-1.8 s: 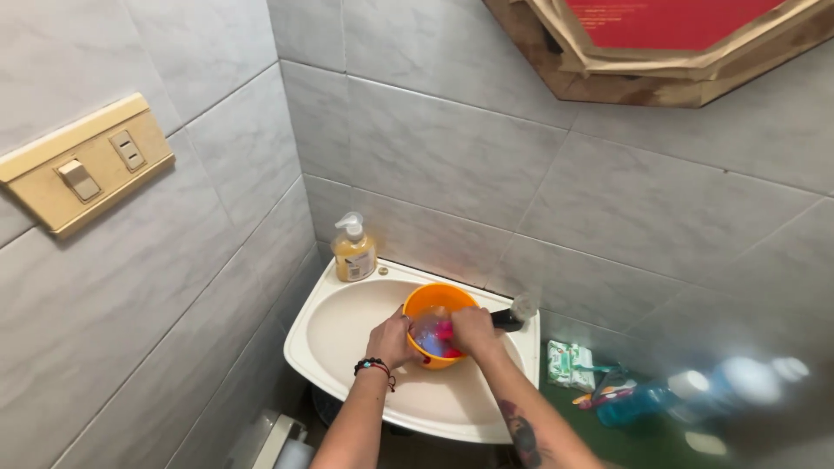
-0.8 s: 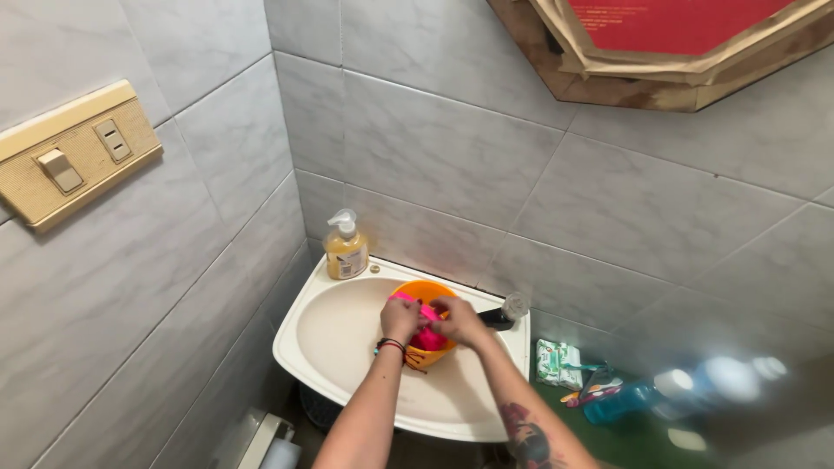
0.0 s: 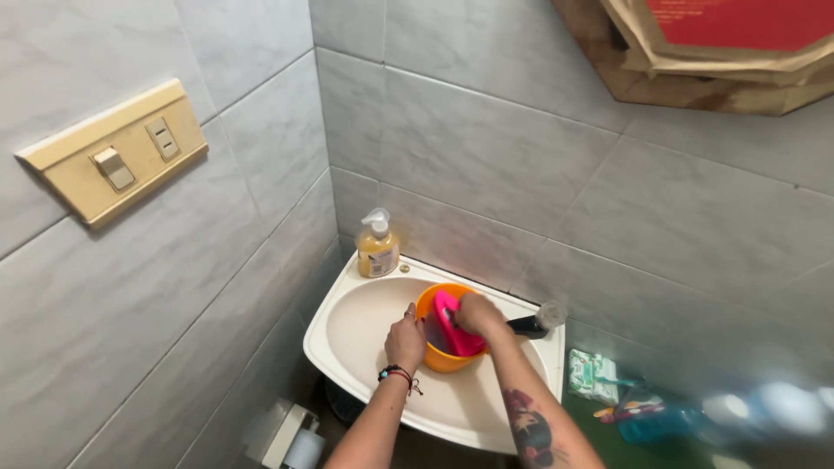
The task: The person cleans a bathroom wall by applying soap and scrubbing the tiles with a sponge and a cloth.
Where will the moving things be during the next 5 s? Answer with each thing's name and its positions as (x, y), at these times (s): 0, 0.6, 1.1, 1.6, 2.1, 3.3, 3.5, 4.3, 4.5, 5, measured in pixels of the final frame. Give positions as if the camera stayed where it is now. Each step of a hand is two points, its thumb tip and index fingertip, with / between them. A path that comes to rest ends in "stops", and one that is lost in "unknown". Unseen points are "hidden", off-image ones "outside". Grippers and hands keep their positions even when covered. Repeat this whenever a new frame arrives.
yellow soap pump bottle: (378, 248) (378, 248) (378, 248) (378, 248) (378, 248) (636, 312) (705, 371) (705, 392) (704, 387) (705, 412)
small metal trinket: (404, 268) (404, 268) (404, 268) (411, 253) hidden hidden hidden hidden hidden hidden
left hand: (420, 319)/(413, 305) (417, 317)/(409, 302) (419, 314)/(412, 305) (419, 273)/(422, 255) (409, 285)/(410, 288) (588, 312)/(586, 306) (660, 358)/(655, 352) (651, 403)/(652, 391) (647, 417)/(642, 401) (663, 424)/(668, 398)
right hand: (455, 316)/(461, 315) (435, 323)/(443, 324) (433, 312)/(438, 311) (460, 292)/(456, 287) (403, 264)/(413, 228) (611, 326)/(644, 289) (671, 381)/(702, 356) (682, 397)/(715, 388) (680, 387)/(715, 380) (700, 404)/(749, 387)

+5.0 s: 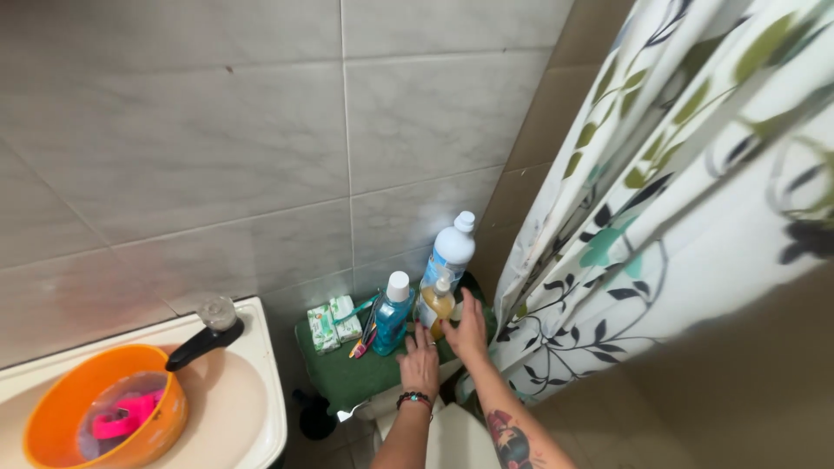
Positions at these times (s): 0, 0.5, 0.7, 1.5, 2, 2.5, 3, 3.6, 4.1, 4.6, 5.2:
purple cloth: hidden hidden hidden (775, 216) (786, 230) (745, 226) (742, 224) (729, 322) (553, 367) (293, 380) (269, 411)
left hand: (426, 354)/(423, 328) (490, 324)/(504, 282) (532, 332)/(545, 286) (661, 310)/(646, 256) (638, 275)/(663, 232) (626, 274)/(651, 234) (672, 310)/(644, 241) (673, 295)/(654, 256) (532, 329)/(527, 313) (296, 397)/(300, 367) (192, 461)/(209, 434)
right hand: (440, 324)/(466, 287) (564, 327)/(610, 310) (648, 336)/(762, 354) (677, 256)/(664, 243) (715, 251)/(720, 235) (726, 250)/(729, 215) (723, 251)/(752, 214) (747, 311)/(755, 297) (630, 407)/(642, 397) (318, 404)/(321, 393) (317, 392)/(313, 401)

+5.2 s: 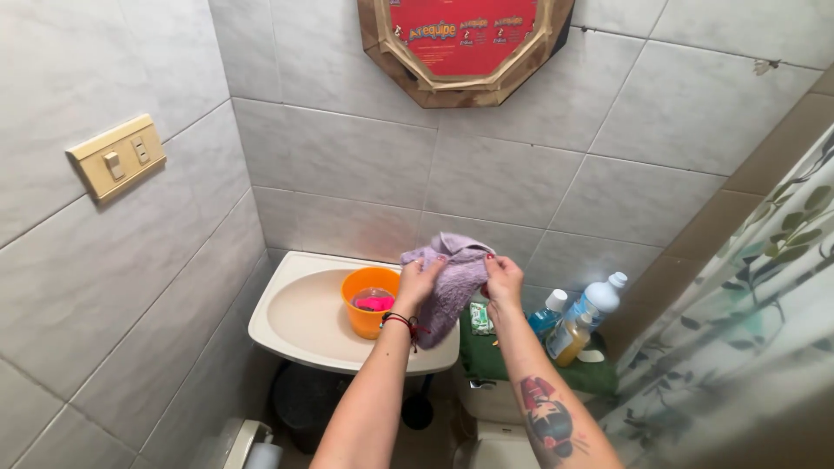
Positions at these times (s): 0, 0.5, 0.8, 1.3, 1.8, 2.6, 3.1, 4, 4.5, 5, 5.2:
pink scrub brush: (374, 304) (374, 304) (374, 304) (374, 304) (368, 291) (343, 239) (339, 243) (337, 243) (338, 244) (341, 238) (378, 245)
orange plastic bowl: (373, 300) (373, 300) (373, 300) (373, 300) (379, 286) (357, 264) (357, 264) (357, 264) (357, 264) (353, 266) (364, 265)
purple cloth: (447, 283) (437, 285) (451, 275) (436, 282) (418, 316) stops
left hand: (441, 259)/(441, 261) (424, 268)/(415, 242) (429, 248)/(433, 249) (375, 270)/(371, 270) (376, 297)/(352, 276) (314, 272)/(288, 250) (291, 277)/(293, 256) (291, 279)/(295, 258) (290, 280)/(295, 258) (344, 297)/(333, 259) (352, 298)/(347, 277)
right hand: (487, 253)/(482, 258) (469, 274)/(472, 264) (491, 258)/(494, 272) (438, 275)/(447, 270) (371, 294)/(364, 283) (337, 242)/(347, 230) (325, 242)/(339, 238) (321, 241)/(338, 240) (320, 242)/(339, 244) (330, 239)/(345, 236) (371, 249)/(379, 240)

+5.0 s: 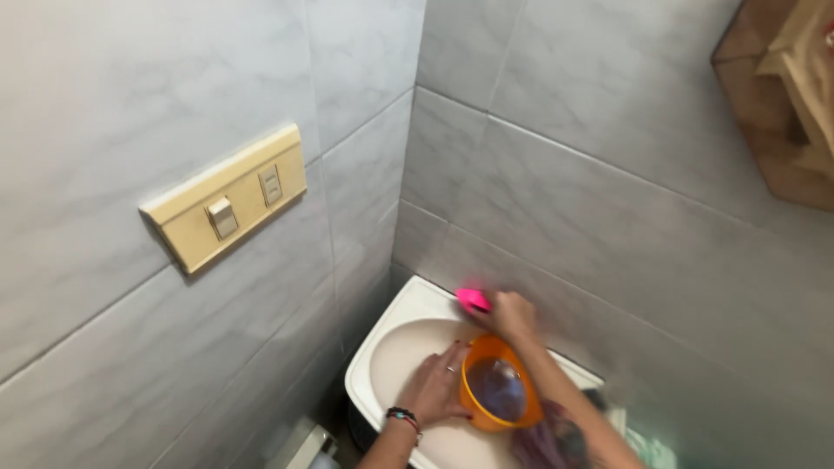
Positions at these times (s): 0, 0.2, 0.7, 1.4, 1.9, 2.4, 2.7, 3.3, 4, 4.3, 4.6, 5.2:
pink scrub brush: (478, 302) (526, 324) (492, 319) (521, 337) (531, 342) (530, 324) (606, 339) (595, 344) (541, 325) (504, 316) (431, 285) (444, 292)
left hand: (472, 417)/(467, 347) (480, 411)/(477, 371) (468, 422)/(464, 382) (475, 427)/(465, 395) (475, 426)/(466, 392) (475, 423)/(466, 391) (474, 421)/(464, 390) (475, 422)/(462, 391) (484, 421)/(468, 363) (398, 348)/(389, 314) (392, 338)/(392, 311) (393, 338)/(402, 306)
right hand: (466, 308)/(485, 304) (518, 335)/(531, 321) (485, 328)/(496, 320) (503, 342)/(515, 337) (520, 350)/(533, 344) (509, 333)/(516, 325) (580, 351)/(589, 331) (582, 357)/(575, 334) (534, 338)/(532, 316) (483, 323)/(492, 303) (413, 292)/(425, 288) (421, 291)/(435, 292)

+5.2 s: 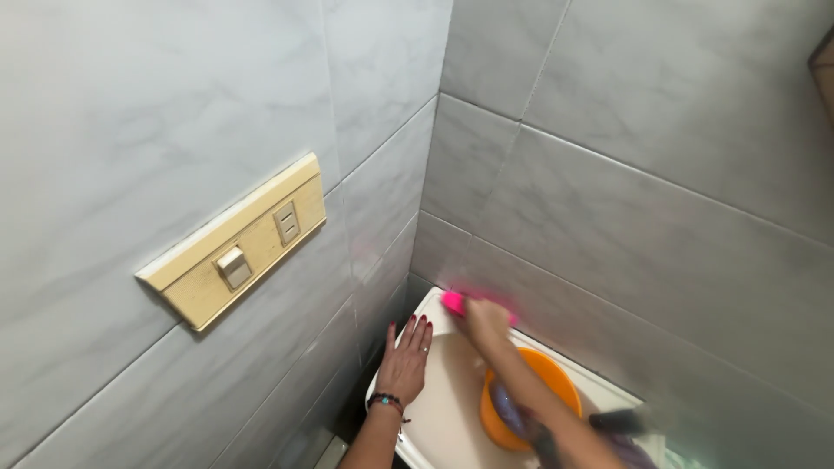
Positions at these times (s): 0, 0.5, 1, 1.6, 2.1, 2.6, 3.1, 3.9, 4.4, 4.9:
pink scrub brush: (474, 309) (478, 318) (481, 318) (465, 307) (468, 307) (469, 299) (478, 311) (535, 340) (464, 433) (490, 465)
purple cloth: (623, 455) (623, 455) (623, 455) (623, 455) (623, 455) (623, 455) (623, 455) (623, 455) (623, 455) outside
left hand: (417, 358)/(427, 322) (433, 377)/(433, 318) (432, 375)/(429, 316) (435, 375)/(430, 316) (440, 377)/(433, 320) (441, 377)/(432, 319) (441, 379)/(433, 322) (440, 383)/(432, 327) (435, 354)/(427, 334) (501, 381)/(488, 356)
right hand: (446, 305)/(462, 306) (450, 309)/(471, 314) (457, 314)/(474, 310) (462, 308)/(463, 287) (464, 315)/(458, 291) (464, 308)/(461, 285) (477, 318)/(465, 295) (514, 344)/(520, 316) (456, 414)/(456, 391) outside/(562, 467)

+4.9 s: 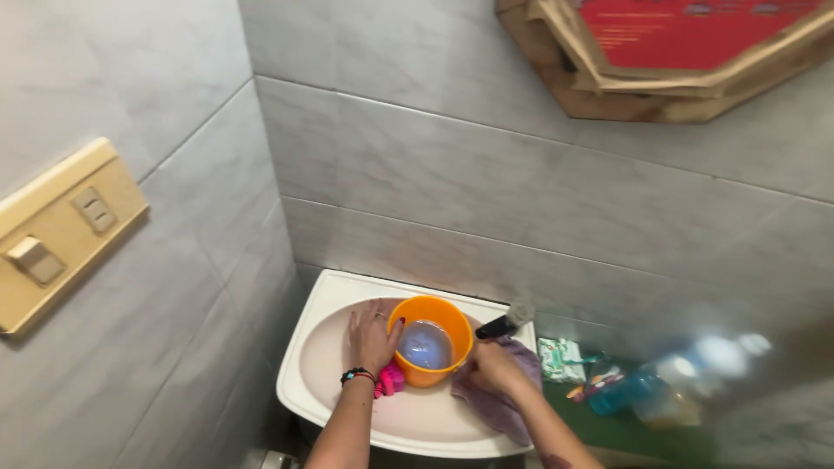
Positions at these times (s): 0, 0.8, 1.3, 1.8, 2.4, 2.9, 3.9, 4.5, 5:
orange plastic bowl: (430, 339) (435, 338) (438, 339) (433, 359) stops
purple cloth: (502, 388) (455, 342) (433, 349) (465, 333) (457, 308) (458, 314) (405, 275) (369, 273) (269, 201)
left hand: (399, 321)/(387, 305) (403, 339)/(395, 320) (405, 341)/(400, 322) (443, 307)/(442, 301) (444, 291)/(440, 281) (437, 294)/(443, 289) (383, 316)/(378, 290) (354, 317)/(334, 282) (337, 322)/(307, 295)
right hand: (468, 379)/(462, 375) (432, 334)/(433, 328) (440, 342)/(426, 337) (454, 312)/(451, 297) (434, 320)/(437, 308) (447, 317)/(450, 287) (397, 289)/(376, 273) (382, 295)/(357, 282) (320, 234)/(281, 209)

